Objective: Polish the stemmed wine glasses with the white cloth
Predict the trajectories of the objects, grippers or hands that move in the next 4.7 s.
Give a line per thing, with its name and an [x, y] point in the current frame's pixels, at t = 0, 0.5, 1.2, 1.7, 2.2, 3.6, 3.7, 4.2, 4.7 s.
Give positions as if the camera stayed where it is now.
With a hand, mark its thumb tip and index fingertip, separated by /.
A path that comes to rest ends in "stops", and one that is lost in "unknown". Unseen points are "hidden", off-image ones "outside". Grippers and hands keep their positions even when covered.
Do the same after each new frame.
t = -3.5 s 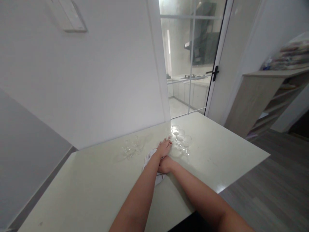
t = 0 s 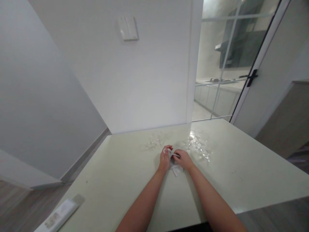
white cloth: [174, 163] [174, 156] [175, 157] [176, 155] [178, 157] [180, 157] [180, 159] [178, 162] [175, 158]
clear stemmed wine glass: [161, 139] [161, 139] [161, 139] [159, 141] [167, 148] [172, 154] [170, 155] [172, 152] [170, 151]
left hand: [166, 149]/[172, 148] [165, 146]/[166, 146] [166, 147]/[163, 145] [164, 144]/[160, 141] [170, 149]/[169, 147] [167, 147]/[170, 154] [162, 145]/[169, 152] [164, 147]/[166, 151] [164, 145]/[165, 151]
right hand: [173, 156]/[174, 158] [179, 146]/[178, 150] [178, 147]/[180, 151] [186, 142]/[185, 142] [186, 143]/[185, 141] [178, 149]/[181, 144] [175, 152]/[178, 145] [174, 152]/[177, 146] [174, 155]/[170, 151]

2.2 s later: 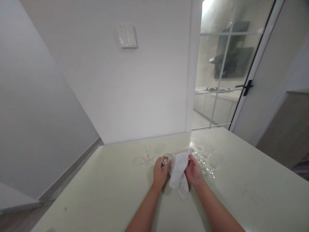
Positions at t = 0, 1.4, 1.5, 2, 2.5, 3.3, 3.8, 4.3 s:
white cloth: [180, 173] [182, 172] [182, 176] [180, 179] [176, 175] [181, 180] [184, 173] [177, 176]
clear stemmed wine glass: [167, 161] [173, 168] [171, 170] [172, 166] [170, 165] [172, 164] [174, 161] [172, 163]
left hand: [170, 162]/[169, 160] [167, 161]/[170, 169] [161, 158]/[168, 166] [164, 161]/[166, 166] [163, 158]/[164, 165] [162, 157]/[164, 166] [160, 157]/[163, 164] [159, 157]/[162, 164]
right hand: [188, 156]/[187, 153] [180, 162]/[182, 157] [177, 167]/[180, 158] [175, 166]/[178, 158] [175, 171]/[170, 165] [177, 164]/[176, 164] [200, 156]/[185, 153] [183, 161]/[175, 162]

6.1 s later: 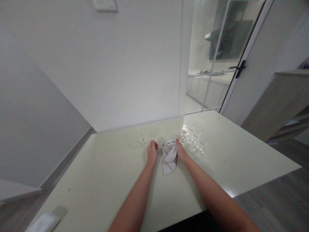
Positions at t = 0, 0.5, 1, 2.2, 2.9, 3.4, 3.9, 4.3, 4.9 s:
white cloth: [169, 157] [168, 156] [167, 148] [169, 154] [170, 157] [167, 156] [168, 157] [168, 157] [169, 154]
left hand: [153, 140]/[157, 146] [153, 140]/[156, 145] [152, 140]/[157, 145] [162, 143]/[162, 143] [163, 142]/[162, 143] [161, 142]/[160, 139] [159, 142]/[159, 138] [160, 143]/[159, 139] [160, 141]/[162, 139]
right hand: [176, 139]/[168, 146] [174, 141]/[168, 141] [172, 142]/[175, 134] [170, 145]/[165, 148] [165, 151]/[166, 145] [165, 153]/[167, 148] [164, 153]/[168, 149] [164, 153]/[166, 149] [166, 147]/[166, 146]

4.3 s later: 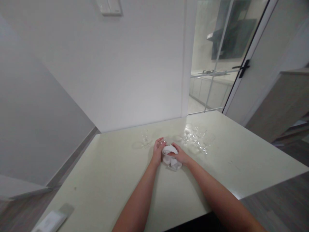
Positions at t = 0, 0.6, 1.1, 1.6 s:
clear stemmed wine glass: [166, 148] [167, 147] [165, 148] [159, 147]
left hand: [163, 143]/[162, 139] [163, 141]/[165, 140] [170, 148]/[160, 137] [160, 148]/[153, 139]
right hand: [167, 154]/[169, 149] [169, 148]/[169, 147] stops

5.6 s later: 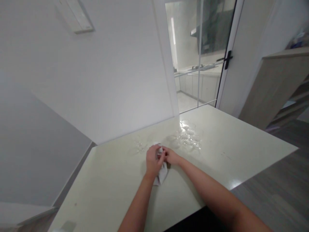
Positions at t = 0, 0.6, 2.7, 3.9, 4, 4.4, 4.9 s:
white cloth: [161, 168] [157, 160] [168, 154] [164, 156] stops
clear stemmed wine glass: [140, 146] [140, 146] [141, 148] [157, 154] stops
left hand: [165, 153]/[162, 149] [151, 150]/[153, 149] [146, 148]/[138, 144] [150, 151]/[153, 155] [150, 150]/[152, 155] [159, 159]/[156, 152] [151, 151]/[152, 152]
right hand: [158, 158]/[158, 153] [162, 150]/[162, 151] [173, 141]/[170, 146] [159, 158]/[160, 150] [159, 160]/[161, 148] [164, 147]/[164, 145] [160, 158]/[162, 148]

